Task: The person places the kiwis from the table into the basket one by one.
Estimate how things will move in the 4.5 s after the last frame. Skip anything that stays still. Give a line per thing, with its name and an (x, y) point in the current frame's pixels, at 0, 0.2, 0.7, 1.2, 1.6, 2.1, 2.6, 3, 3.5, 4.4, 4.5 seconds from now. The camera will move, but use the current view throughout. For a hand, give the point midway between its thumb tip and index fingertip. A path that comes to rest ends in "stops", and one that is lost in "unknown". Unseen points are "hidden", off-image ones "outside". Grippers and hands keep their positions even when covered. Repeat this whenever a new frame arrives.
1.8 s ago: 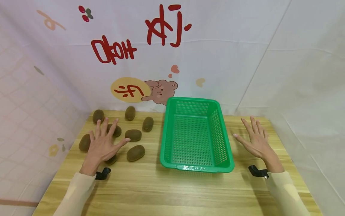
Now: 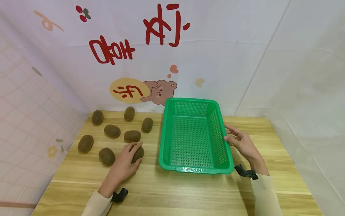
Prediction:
brown kiwi: (136, 154) (136, 155) (137, 155) (138, 149) (139, 144) (142, 141) (144, 136) (151, 132) (163, 130) (183, 152) (183, 152)
left hand: (142, 152) (142, 152) (142, 152) (144, 147) (145, 143) (149, 138) (151, 134) (158, 129) (169, 127) stops

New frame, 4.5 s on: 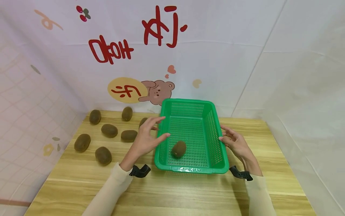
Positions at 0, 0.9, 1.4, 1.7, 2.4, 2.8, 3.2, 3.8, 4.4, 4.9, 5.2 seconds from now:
brown kiwi: (103, 155) (103, 155) (103, 155) (103, 155) (103, 155) (103, 156) (103, 156) (106, 154) (113, 149) (119, 144) (123, 140)
left hand: (168, 127) (145, 129) (128, 133) (119, 136) (107, 147) (104, 153) (106, 154) (109, 152) (115, 149) (120, 143) (125, 139)

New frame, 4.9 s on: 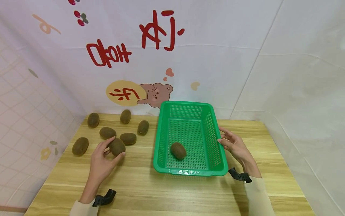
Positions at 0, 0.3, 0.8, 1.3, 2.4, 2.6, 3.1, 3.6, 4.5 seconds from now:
brown kiwi: (117, 147) (121, 143) (129, 136) (135, 131) (154, 125) (159, 126) (167, 127) (182, 138) (182, 138)
left hand: (119, 146) (123, 142) (130, 135) (136, 130) (156, 125) (160, 125) (167, 127) (168, 128) (150, 123)

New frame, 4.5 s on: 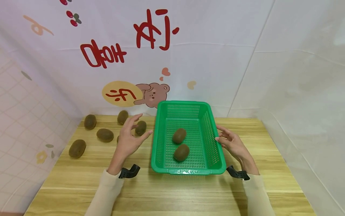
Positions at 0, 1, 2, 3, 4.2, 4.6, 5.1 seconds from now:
brown kiwi: (119, 140) (119, 140) (125, 140) (127, 139) (132, 132) (136, 129) (145, 127)
left hand: (147, 123) (126, 128) (127, 138) (127, 139) (133, 132) (137, 130) (147, 127)

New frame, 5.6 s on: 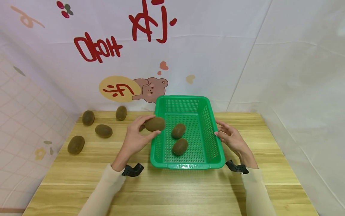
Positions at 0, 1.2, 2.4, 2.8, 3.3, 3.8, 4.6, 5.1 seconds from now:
brown kiwi: (155, 124) (168, 151) stops
left hand: (157, 125) (161, 125) (142, 119) (141, 120) (140, 122) (141, 123) (142, 120) (144, 118)

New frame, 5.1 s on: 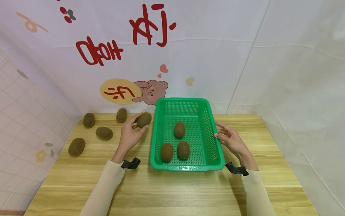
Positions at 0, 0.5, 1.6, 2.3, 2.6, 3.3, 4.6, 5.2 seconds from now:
brown kiwi: (144, 120) (146, 118) (159, 121) (175, 137) stops
left hand: (145, 120) (148, 118) (161, 122) (165, 124) (161, 122) (140, 116) (105, 119) (100, 127)

